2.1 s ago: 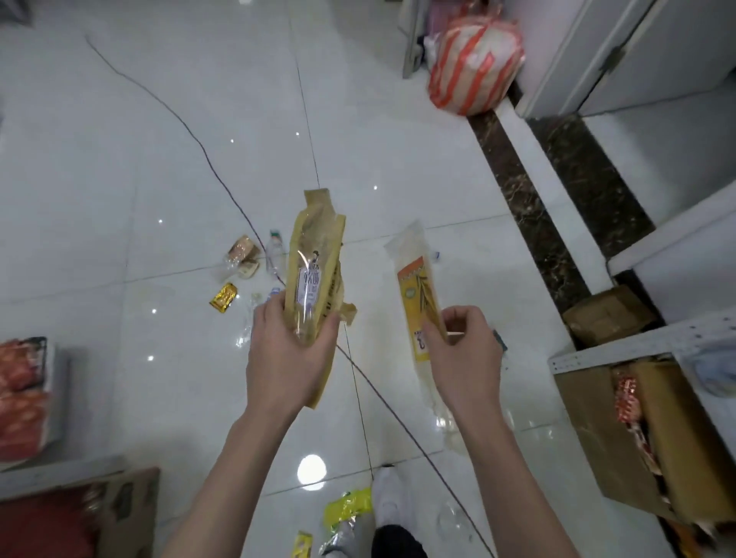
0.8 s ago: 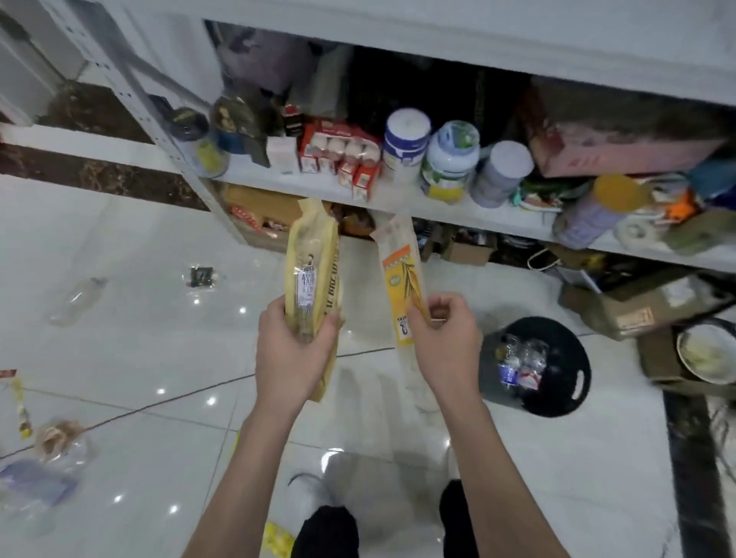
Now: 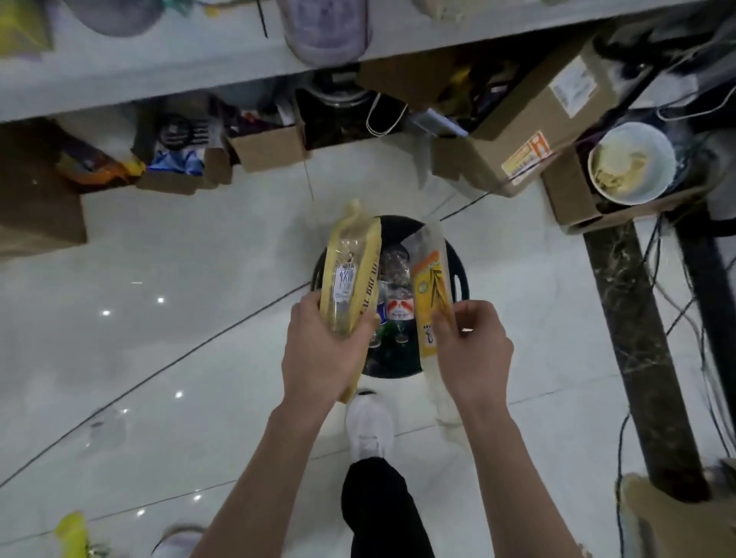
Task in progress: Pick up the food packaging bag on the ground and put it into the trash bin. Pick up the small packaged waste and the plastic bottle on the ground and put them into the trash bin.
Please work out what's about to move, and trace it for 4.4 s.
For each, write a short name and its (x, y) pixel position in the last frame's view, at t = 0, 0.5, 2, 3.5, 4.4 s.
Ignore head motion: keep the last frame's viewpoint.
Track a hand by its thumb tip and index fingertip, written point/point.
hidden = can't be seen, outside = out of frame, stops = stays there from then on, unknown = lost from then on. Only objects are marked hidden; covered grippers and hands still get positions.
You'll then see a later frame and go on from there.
tan bread bag: (350, 282) (382, 297) stops
clear wrapper with orange label: (432, 301) (412, 320) hidden hidden hidden
left hand: (377, 307)/(339, 290) (354, 305)/(326, 296) unknown
right hand: (439, 311)/(450, 313) (443, 292)/(452, 288) unknown

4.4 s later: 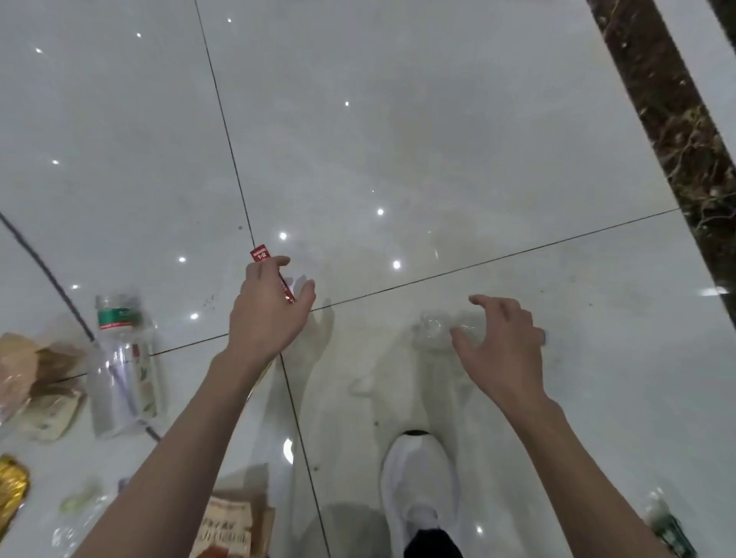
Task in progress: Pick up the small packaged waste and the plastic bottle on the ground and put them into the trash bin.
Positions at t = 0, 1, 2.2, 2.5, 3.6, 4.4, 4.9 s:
clear plastic bottle: (451, 331) (450, 302) hidden hidden hidden hidden hidden
left hand: (310, 280)/(287, 260) (283, 284)/(280, 284) unknown
right hand: (455, 333)/(472, 304) (441, 323)/(465, 280) unknown

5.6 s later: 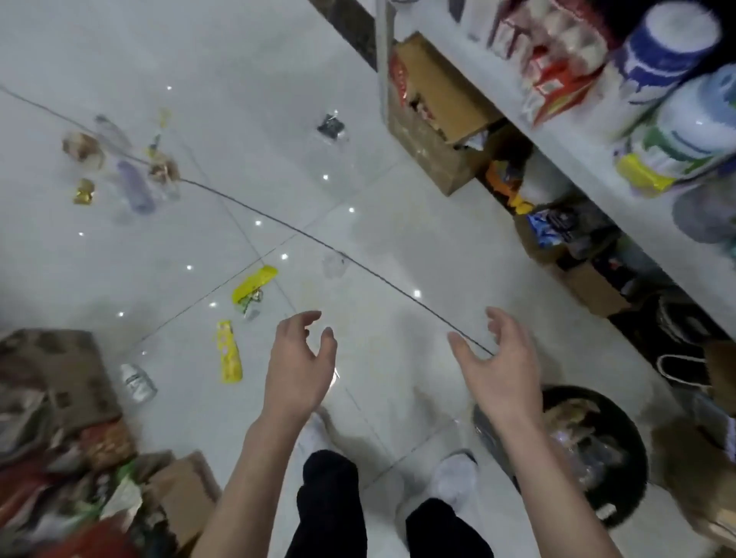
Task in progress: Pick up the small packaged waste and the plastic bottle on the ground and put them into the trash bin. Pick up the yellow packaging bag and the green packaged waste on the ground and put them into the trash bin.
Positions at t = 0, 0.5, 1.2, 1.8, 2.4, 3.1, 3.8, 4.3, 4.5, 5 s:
long yellow printed wrapper: (229, 351) (229, 351) (229, 351) (229, 345) (204, 338) (167, 282) (362, 338) (517, 430) (544, 435) (561, 447)
plain yellow wrapper: (254, 283) (254, 283) (254, 283) (253, 285) (247, 279) (244, 233) (488, 340) (616, 471) (634, 470) (613, 454)
left hand: (326, 328)/(319, 310) (101, 355)/(96, 347) (190, 341)/(182, 343) (229, 345)/(213, 345) (197, 331)/(194, 331) (149, 270)/(150, 269) (361, 318)/(364, 318) (545, 424)/(544, 421) (563, 430)/(558, 415) (522, 397)/(518, 387)
right hand: (452, 335)/(484, 312) (174, 296)/(201, 259) (212, 291)/(217, 270) (233, 302)/(232, 286) (232, 280)/(233, 280) (217, 232)/(218, 231) (492, 346)/(483, 354) (646, 480)/(644, 472) (653, 489)/(665, 482) (643, 468)/(642, 457)

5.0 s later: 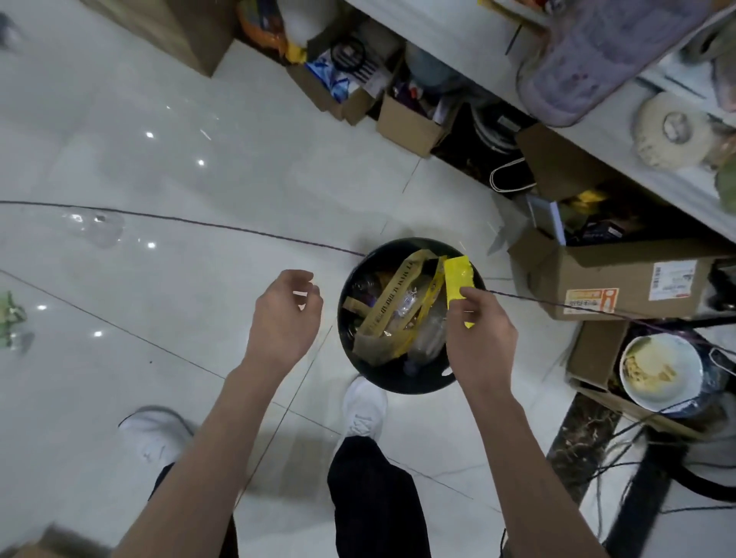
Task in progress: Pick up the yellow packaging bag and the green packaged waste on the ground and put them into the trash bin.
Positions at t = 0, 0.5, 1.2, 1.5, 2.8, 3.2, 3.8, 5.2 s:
small green snack packet: (9, 319) (9, 319) (9, 319) (9, 319) outside outside outside (386, 293)
clear plastic cup: (92, 225) (92, 225) (92, 225) (92, 225) outside outside (88, 259) (365, 293)
left hand: (311, 285)/(310, 275) (45, 301)/(54, 289) outside outside outside outside outside (323, 283)/(315, 275)
right hand: (460, 301)/(462, 288) (197, 262)/(218, 245) outside (11, 259)/(6, 221) outside outside outside/(31, 201) (416, 288)/(443, 266)

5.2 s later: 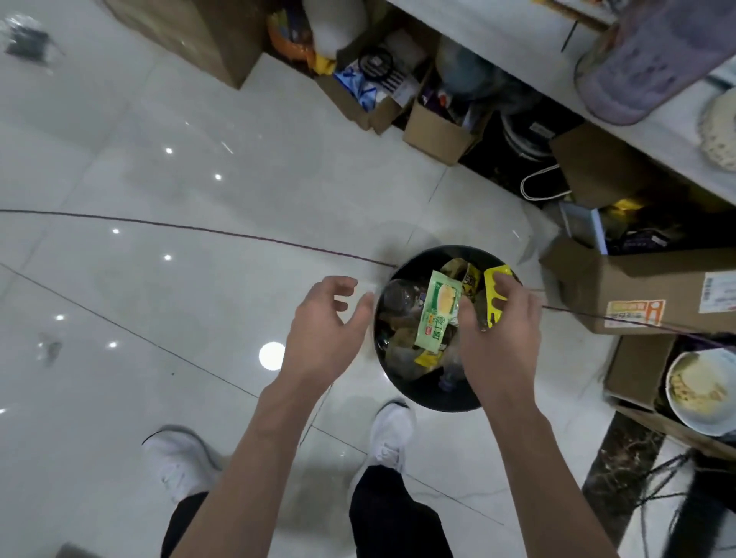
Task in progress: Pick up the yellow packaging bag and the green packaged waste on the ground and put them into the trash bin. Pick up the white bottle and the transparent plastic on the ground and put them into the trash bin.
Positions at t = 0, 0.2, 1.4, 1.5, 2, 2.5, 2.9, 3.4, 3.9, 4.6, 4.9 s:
small transparent plastic scrap: (48, 350) (48, 350) (48, 350) (48, 350) (48, 350) (47, 351) (47, 353) outside outside hidden (8, 240)
left hand: (368, 291)/(357, 282) (267, 284)/(261, 274) outside outside outside outside outside outside outside unknown
right hand: (467, 297)/(495, 272) (387, 281)/(416, 248) outside outside outside (43, 361)/(34, 338) (44, 358)/(30, 347) outside outside unknown

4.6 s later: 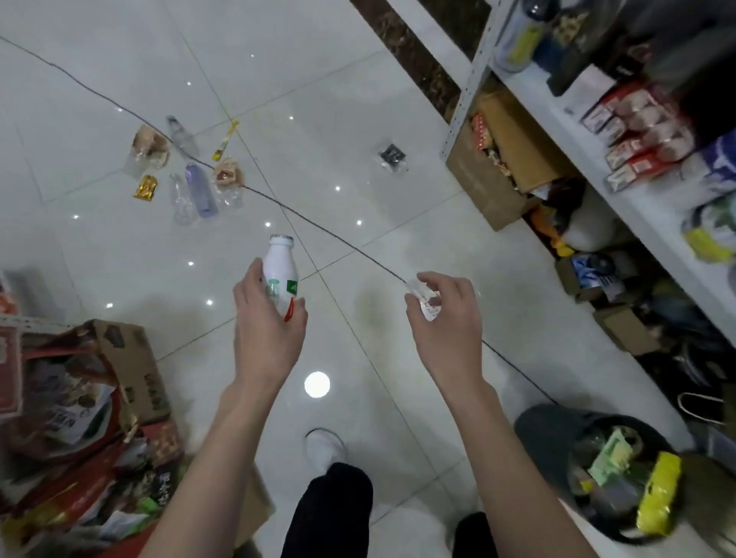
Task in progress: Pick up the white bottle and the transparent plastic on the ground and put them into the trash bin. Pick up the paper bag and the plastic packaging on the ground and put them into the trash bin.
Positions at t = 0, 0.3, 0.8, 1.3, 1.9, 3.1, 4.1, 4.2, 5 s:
small white AD milk bottle: (281, 276) (506, 329) (651, 452) (648, 503) hidden hidden hidden hidden hidden
small transparent plastic scrap: (427, 299) (628, 389) (719, 536) hidden hidden hidden hidden hidden hidden
left hand: (298, 297)/(257, 260) (503, 347)/(474, 304) (643, 468)/(627, 421) (634, 466)/(614, 437) (553, 361)/(535, 337) (269, 103)/(249, 95) (258, 156)/(242, 152) (259, 162)/(241, 158) (248, 179)/(237, 171)
right hand: (410, 299)/(416, 279) (604, 378)/(613, 362) (704, 521)/(714, 513) (680, 502)/(697, 495) (622, 395)/(641, 379) (369, 89)/(386, 73) (341, 140)/(351, 130) (344, 148)/(354, 138) (362, 160)/(368, 152)

